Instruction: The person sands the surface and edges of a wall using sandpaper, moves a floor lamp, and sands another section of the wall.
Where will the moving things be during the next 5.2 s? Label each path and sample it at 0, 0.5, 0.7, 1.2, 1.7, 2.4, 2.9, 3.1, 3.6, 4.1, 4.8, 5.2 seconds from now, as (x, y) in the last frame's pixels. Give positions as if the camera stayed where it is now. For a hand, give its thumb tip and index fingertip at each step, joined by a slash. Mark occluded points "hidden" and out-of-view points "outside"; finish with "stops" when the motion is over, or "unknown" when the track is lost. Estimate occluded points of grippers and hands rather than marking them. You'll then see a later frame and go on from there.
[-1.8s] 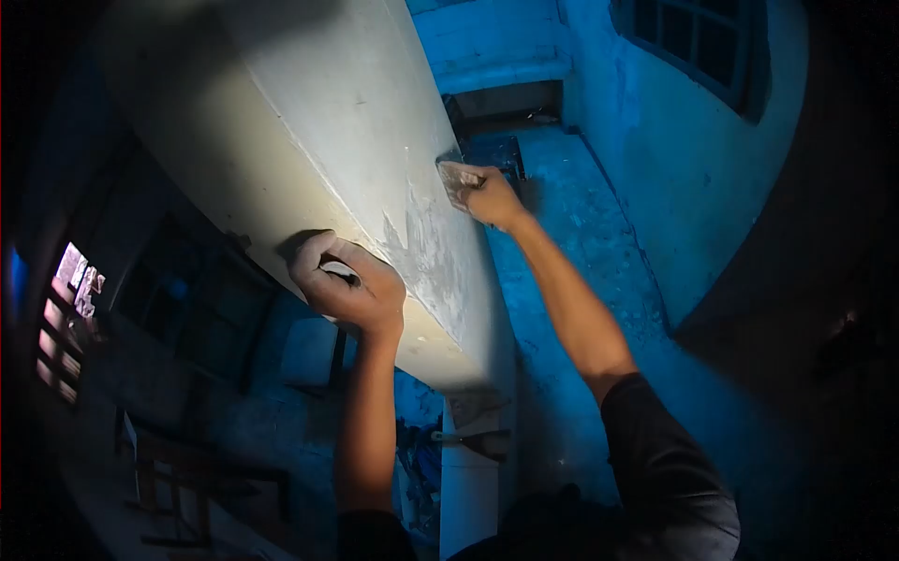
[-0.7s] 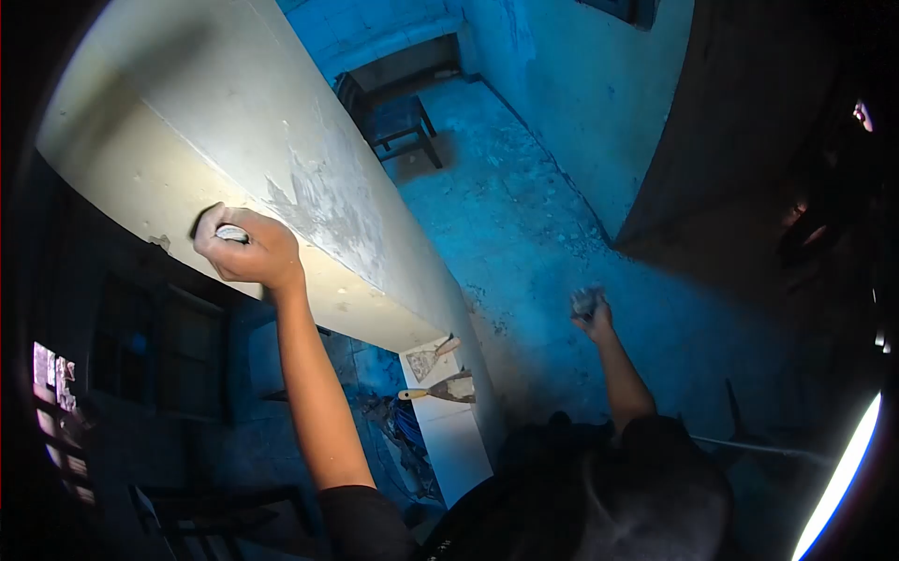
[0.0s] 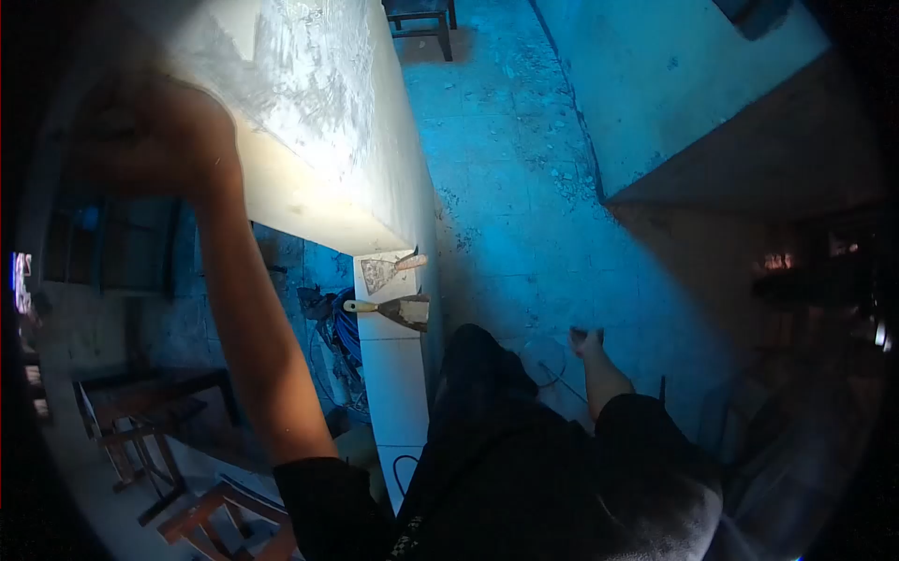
square brown sandpaper sheet: (587, 337) (582, 247) (525, 144) (453, 35) (443, 42) (368, 157) (328, 188) (358, 166) (329, 164) (469, 223) (395, 63) (319, 85)
small folded whitish sandpaper: hidden hidden hidden (477, 113) (448, 159) (398, 249) (394, 260) (416, 230) (412, 235) hidden hidden hidden
left hand: (132, 81)/(118, 103) (129, 213)/(104, 224) (109, 160)/(102, 170) (424, 118)/(428, 127) (451, 64)/(441, 72) (349, 200)/(362, 203) (343, 231)/(350, 221) (361, 214)/(363, 210) (352, 208)/(354, 207) (461, 261)/(452, 273) (474, 226)/(475, 267) (382, 112)/(348, 140)
right hand: (595, 321)/(581, 319) (583, 237)/(572, 242) (529, 135)/(524, 150) (463, 52)/(467, 48) (464, 26)/(452, 32) (382, 100)/(392, 111) (346, 112)/(354, 115) (374, 111)/(379, 114) (354, 100)/(362, 109) (469, 205)/(449, 218) (401, 42)/(368, 68) (357, 65)/(306, 94)

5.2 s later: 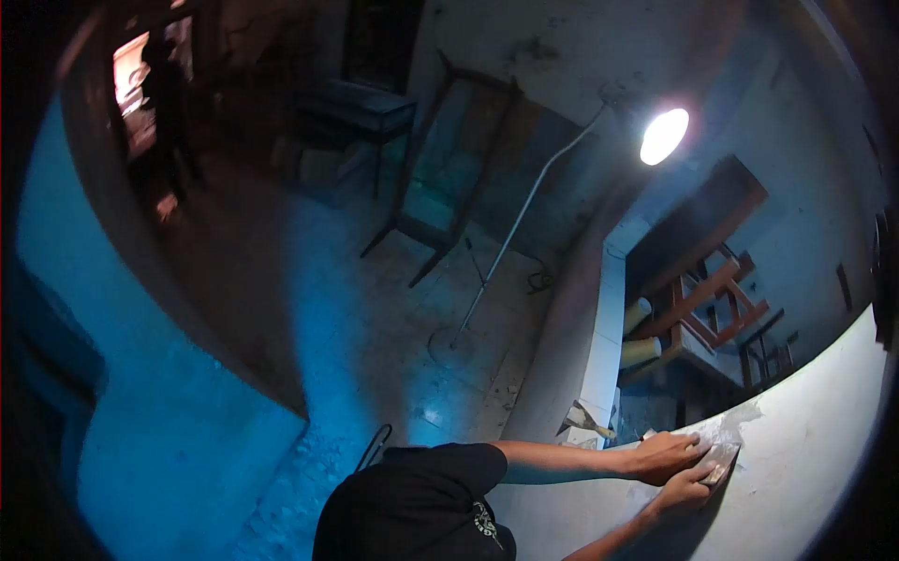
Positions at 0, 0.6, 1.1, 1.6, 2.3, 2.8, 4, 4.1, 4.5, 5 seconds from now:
square brown sandpaper sheet: (718, 454) (711, 463) (709, 450) (713, 444) (719, 433) (730, 423) (603, 456) (585, 462) (551, 474) (552, 496)
small folded whitish sandpaper: hidden hidden hidden hidden hidden hidden (523, 420) (515, 417) (485, 403) (449, 386)
left hand: (682, 466)/(703, 439) (674, 461)/(700, 437) (682, 456)/(704, 438) (692, 449)/(715, 430) (695, 441)/(719, 421) (701, 433)/(727, 412) (512, 438)/(524, 424) (461, 415)/(455, 401) (396, 358)/(398, 367) (457, 393)/(449, 386)
right hand: (713, 455)/(716, 460) (712, 463)/(720, 464) (706, 445)/(713, 439) (712, 441)/(727, 439) (720, 429)/(734, 424) (725, 424)/(739, 420) (609, 448)/(616, 441) (590, 457)/(595, 450) (567, 465)/(561, 461) (560, 487)/(565, 481)

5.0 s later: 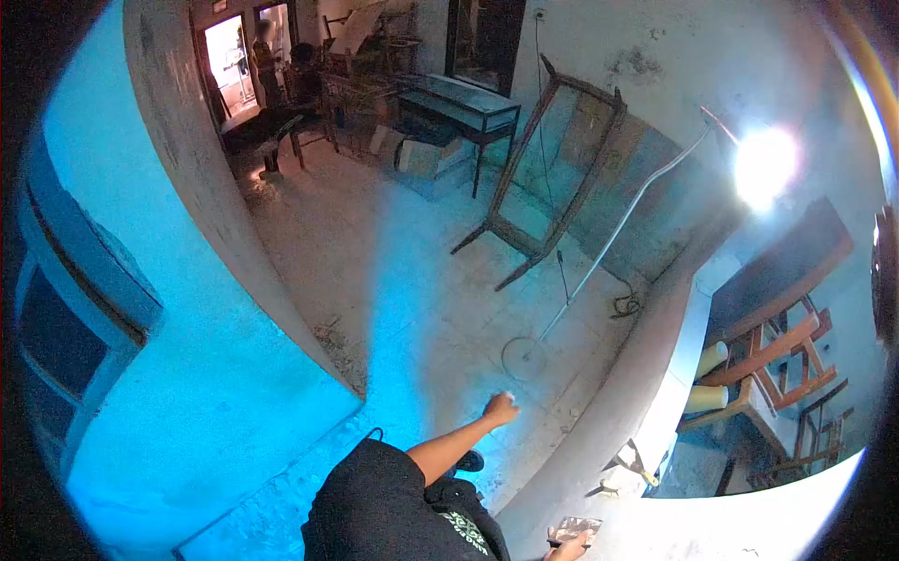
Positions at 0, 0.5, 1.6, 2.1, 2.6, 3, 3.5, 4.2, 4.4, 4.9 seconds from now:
square brown sandpaper sheet: (573, 533) (606, 507) hidden hidden hidden hidden (659, 527) (743, 512) (751, 506) (788, 471)
small folded whitish sandpaper: (510, 398) (579, 417) (591, 444) (590, 434) (589, 424) (597, 422) (619, 455) (727, 485) (734, 479) (755, 454)
left hand: (515, 407)/(510, 398) (577, 429)/(580, 420) (584, 452)/(590, 449) unknown
right hand: (585, 526)/(591, 521) (625, 488)/(624, 486) (639, 513)/(644, 515) unknown

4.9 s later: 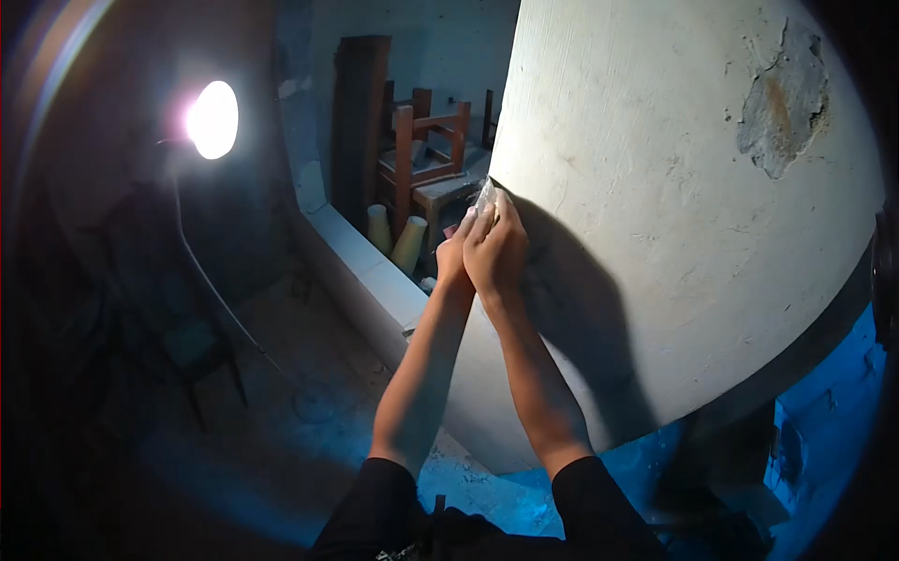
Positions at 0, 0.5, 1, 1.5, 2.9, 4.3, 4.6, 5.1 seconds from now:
square brown sandpaper sheet: (483, 201) (481, 263) (483, 227) (487, 245) (485, 255) (453, 213) (460, 411) (431, 401)
small folded whitish sandpaper: (449, 231) (446, 254) (450, 231) (450, 246) (451, 248) hidden hidden (335, 339)
left hand: (484, 232)/(481, 227) (476, 243)/(479, 252) (473, 220)/(480, 232) (474, 229)/(477, 241) (475, 232)/(478, 244) (446, 233)/(448, 254) (330, 411)/(326, 412) (337, 343)/(331, 342)
right hand: (492, 214)/(499, 201) (507, 254)/(504, 255) (499, 218)/(499, 226) (503, 235)/(501, 246) (502, 243)/(500, 253) (460, 219)/(469, 215) (458, 400)/(464, 400) (440, 392)/(445, 388)

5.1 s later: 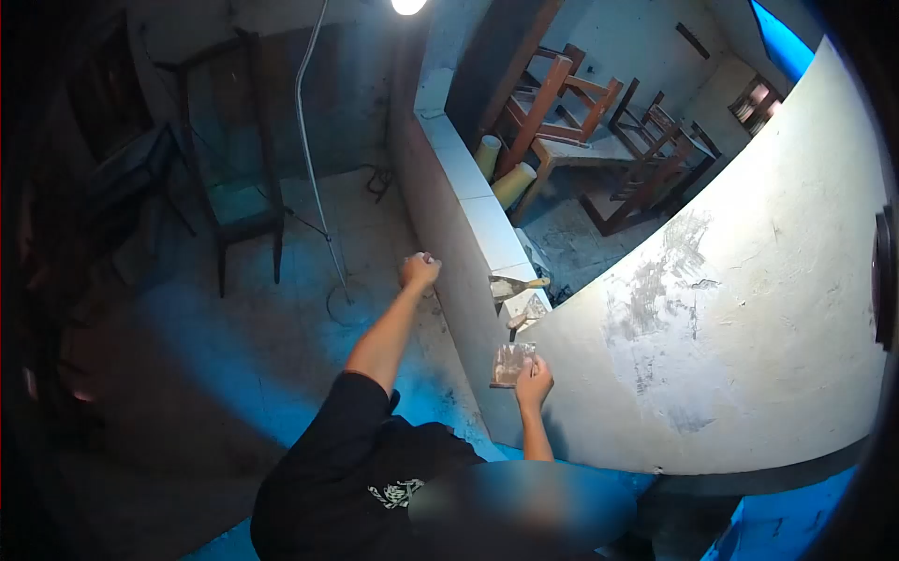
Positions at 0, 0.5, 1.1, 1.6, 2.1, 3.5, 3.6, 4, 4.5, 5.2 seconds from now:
square brown sandpaper sheet: (513, 365) (525, 374) (529, 363) (496, 330) (495, 241) (463, 153) (452, 146) (444, 137) (438, 140) (430, 136)
small folded whitish sandpaper: (428, 259) (510, 348) (492, 330) hidden hidden hidden hidden hidden hidden (360, 75)
floor lamp with bent metal pole: (299, 87) (299, 87) (299, 87) (297, 89) (277, 75) (267, 75) (250, 89) (262, 65) (280, 53) (298, 30)
left hand: (430, 265)/(421, 261) (518, 350)/(512, 351) (496, 328)/(499, 332) (300, 148)/(295, 137) (290, 135)/(285, 137) (276, 108)/(276, 116) (264, 126)/(264, 131) (278, 98)/(272, 103) (293, 88)/(290, 93) (363, 72)/(363, 73)
right hand: (527, 359)/(531, 357) (541, 374)/(539, 375) (537, 364)/(541, 355) (502, 327)/(502, 323) (493, 242)/(487, 253) (460, 149)/(461, 159) (449, 143)/(452, 152) (443, 134)/(443, 145) (437, 136)/(437, 148) (426, 132)/(430, 138)

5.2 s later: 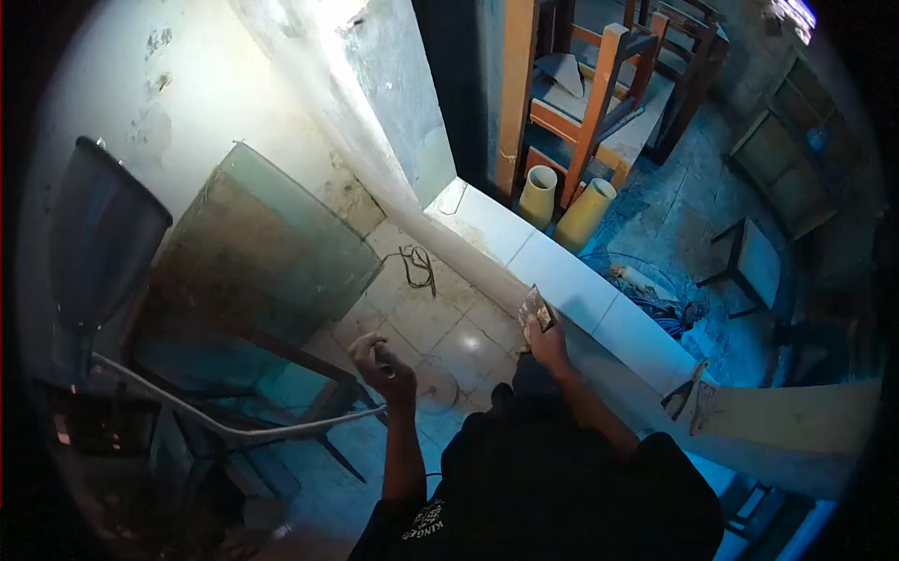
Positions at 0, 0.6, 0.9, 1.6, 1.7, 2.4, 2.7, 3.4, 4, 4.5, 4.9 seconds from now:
square brown sandpaper sheet: (535, 311) (493, 216) (472, 206) (538, 286) (542, 289) (484, 346) (443, 381) (478, 383) (543, 373) (510, 396) (492, 396)
small folded whitish sandpaper: (382, 356) (367, 241) hidden hidden hidden hidden hidden hidden hidden hidden hidden
floor lamp with bent metal pole: (225, 429) (225, 429) (87, 394) (242, 510) (241, 512) outside outside outside outside outside outside
left hand: (377, 346)/(375, 338) (372, 235)/(371, 229) (389, 369)/(393, 371) (381, 442)/(376, 441) (378, 451)/(372, 449) (360, 500)/(356, 500) (372, 507)/(365, 508) (387, 508)/(384, 510) (385, 508)/(378, 511) (383, 526)/(377, 528) (379, 525)/(375, 527)
right hand: (531, 314)/(533, 307) (483, 220)/(487, 222) (464, 206)/(469, 211) (532, 290)/(537, 273) (537, 294)/(541, 278) (476, 354)/(484, 343) (438, 388)/(445, 369) (474, 390)/(476, 377) (540, 376)/(539, 370) (505, 403)/(510, 395) (485, 405)/(499, 391)

